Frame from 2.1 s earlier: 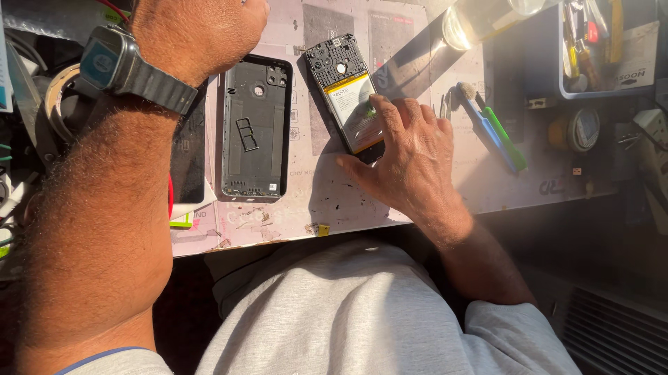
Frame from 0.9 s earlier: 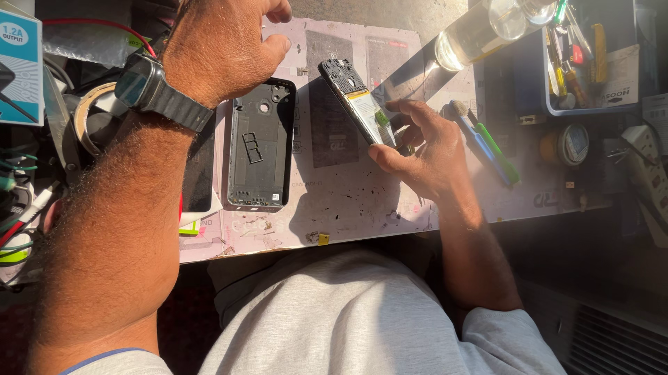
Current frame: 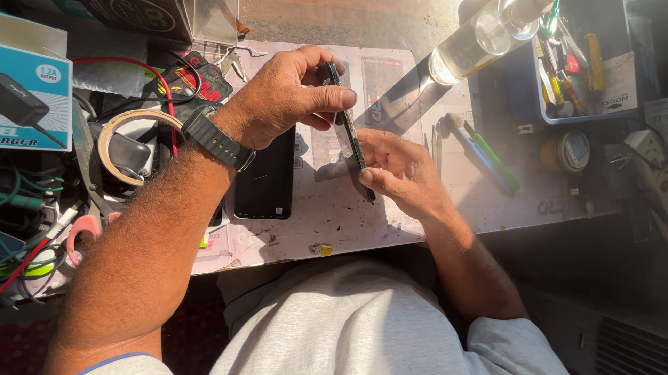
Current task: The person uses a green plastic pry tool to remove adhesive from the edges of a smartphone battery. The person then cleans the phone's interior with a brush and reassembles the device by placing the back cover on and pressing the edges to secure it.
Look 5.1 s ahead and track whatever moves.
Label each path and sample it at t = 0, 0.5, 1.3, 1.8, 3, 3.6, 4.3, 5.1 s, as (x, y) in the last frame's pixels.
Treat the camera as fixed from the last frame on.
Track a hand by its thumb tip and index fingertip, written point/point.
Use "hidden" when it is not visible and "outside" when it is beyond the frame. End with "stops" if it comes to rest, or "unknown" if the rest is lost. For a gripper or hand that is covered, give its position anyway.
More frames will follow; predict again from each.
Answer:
left hand: (350, 101)/(347, 78) (356, 109)/(346, 79) (362, 119)/(342, 82) stops
right hand: (363, 173)/(353, 135) (363, 131)/(360, 126) (364, 132)/(364, 130) stops

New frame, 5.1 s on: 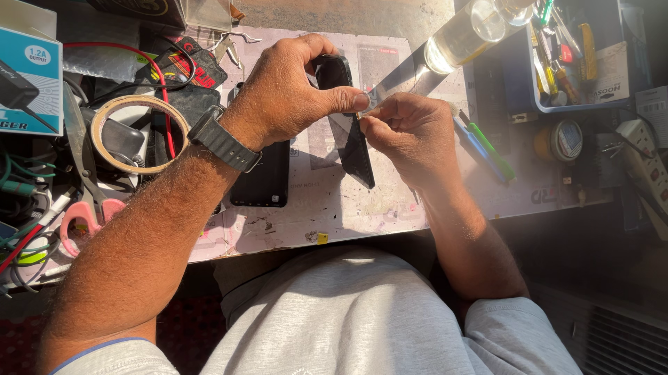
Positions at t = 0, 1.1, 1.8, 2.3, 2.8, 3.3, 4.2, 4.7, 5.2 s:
opened smartphone body with battery: (348, 123) (357, 106) (352, 95) (301, 84) (258, 64) (252, 33) (262, 36) (261, 34) (314, 80)
silver phone back cover, black inside: (267, 171) (267, 171) (267, 171) (267, 171) (267, 171) (267, 171) (267, 171) (341, 116) (413, 101)
left hand: (365, 107)/(340, 73) (340, 72)/(339, 58) (339, 49)/(329, 30) (286, 6)/(308, 27) (205, 2)/(265, 26) outside outside outside (305, 27)/(313, 37)
right hand: (363, 122)/(366, 123) (385, 136)/(373, 120) (372, 127)/(377, 111) (309, 119)/(324, 95) (260, 174)/(264, 140) (271, 162)/(261, 140) (295, 143)/(290, 110) (371, 111)/(372, 66) (428, 98)/(430, 60)

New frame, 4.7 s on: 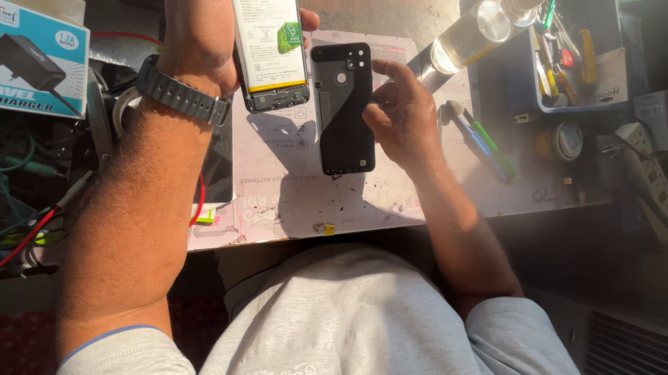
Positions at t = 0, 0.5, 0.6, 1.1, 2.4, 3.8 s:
opened smartphone body with battery: (271, 33) (318, 81) (323, 85) (313, 93) (321, 123) (321, 123)
silver phone back cover, black inside: (344, 108) (410, 95) (406, 99) (378, 96) (323, 83) (349, 73)
blue toothbrush: (476, 143) (476, 143) (476, 143) (476, 143) (463, 129) (388, 42)
left hand: outside (309, 31)/(317, 42) (320, 38)/(322, 51) (324, 62)/(293, 56) (241, 42)/(289, 51) outside/(365, 50)
right hand: (372, 110)/(372, 67) (425, 97)/(427, 62) (418, 100)/(421, 66) (384, 101)/(388, 74) (468, 157)/(475, 141) (393, 88)/(394, 41)

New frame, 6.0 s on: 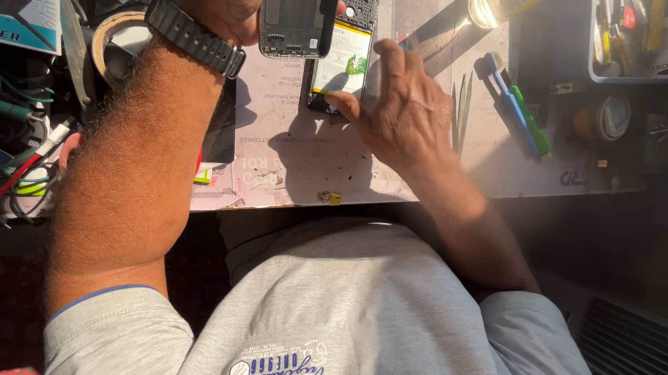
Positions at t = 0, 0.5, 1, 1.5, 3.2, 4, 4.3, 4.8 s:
opened smartphone body with battery: (342, 57) (396, 37) (354, 82) (356, 119) (356, 119) (391, 14) (389, 13) (404, 21)
silver phone back cover, black inside: hidden hidden outside outside (342, 79) (391, 18) (388, 17) (395, 25)
right hand: (338, 104)/(385, 52) (407, 38)/(392, 7) (362, 136)/(384, 68) (381, 64)/(368, 32) (338, 133)/(368, 81) (387, 54)/(397, 11) (377, 61)/(394, 7) (376, 74)/(404, 7)

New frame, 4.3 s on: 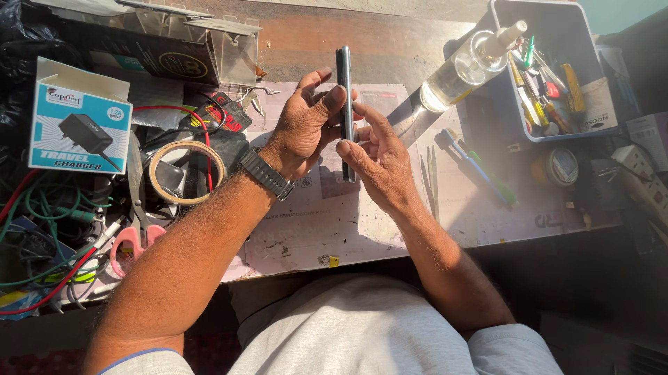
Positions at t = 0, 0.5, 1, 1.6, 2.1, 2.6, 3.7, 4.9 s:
opened smartphone body with battery: (342, 115) (351, 119) (364, 125) (382, 132) (377, 130) (383, 128) hidden hidden
silver phone back cover, black inside: (349, 114) (353, 119) (339, 106) (376, 128) (369, 126) (370, 122) (376, 101) (339, 101)
left hand: (335, 90)/(333, 71) (346, 101)/(348, 66) (337, 95)/(344, 74) (341, 128)/(346, 105) (335, 127)/(337, 106) (327, 121)/(328, 99) (349, 111)/(368, 73) (316, 82)/(347, 62)
right hand: (341, 145)/(354, 106) (343, 154)/(361, 105) (352, 152)/(372, 122) (402, 155)/(415, 136) (407, 151)/(414, 133) (412, 157)/(422, 129) (422, 146)/(410, 128) (331, 170)/(372, 107)

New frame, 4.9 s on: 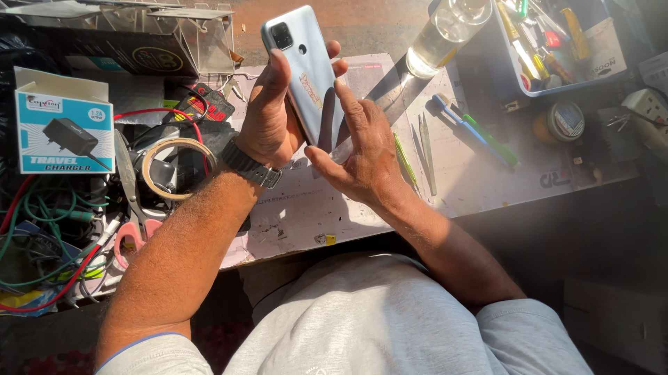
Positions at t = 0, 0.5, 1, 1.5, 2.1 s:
silver phone back cover, black inside: (309, 81) (328, 100) (319, 108) (317, 100) (365, 121)
left hand: (279, 64)/(314, 41) (276, 59)/(309, 52) (274, 61)/(305, 53) (317, 74)/(318, 53) (333, 124)/(342, 108)
right hand: (314, 152)/(343, 83) (325, 160)/(345, 109) (319, 171)/(332, 120) (324, 169)/(348, 114) (395, 142)/(405, 125)

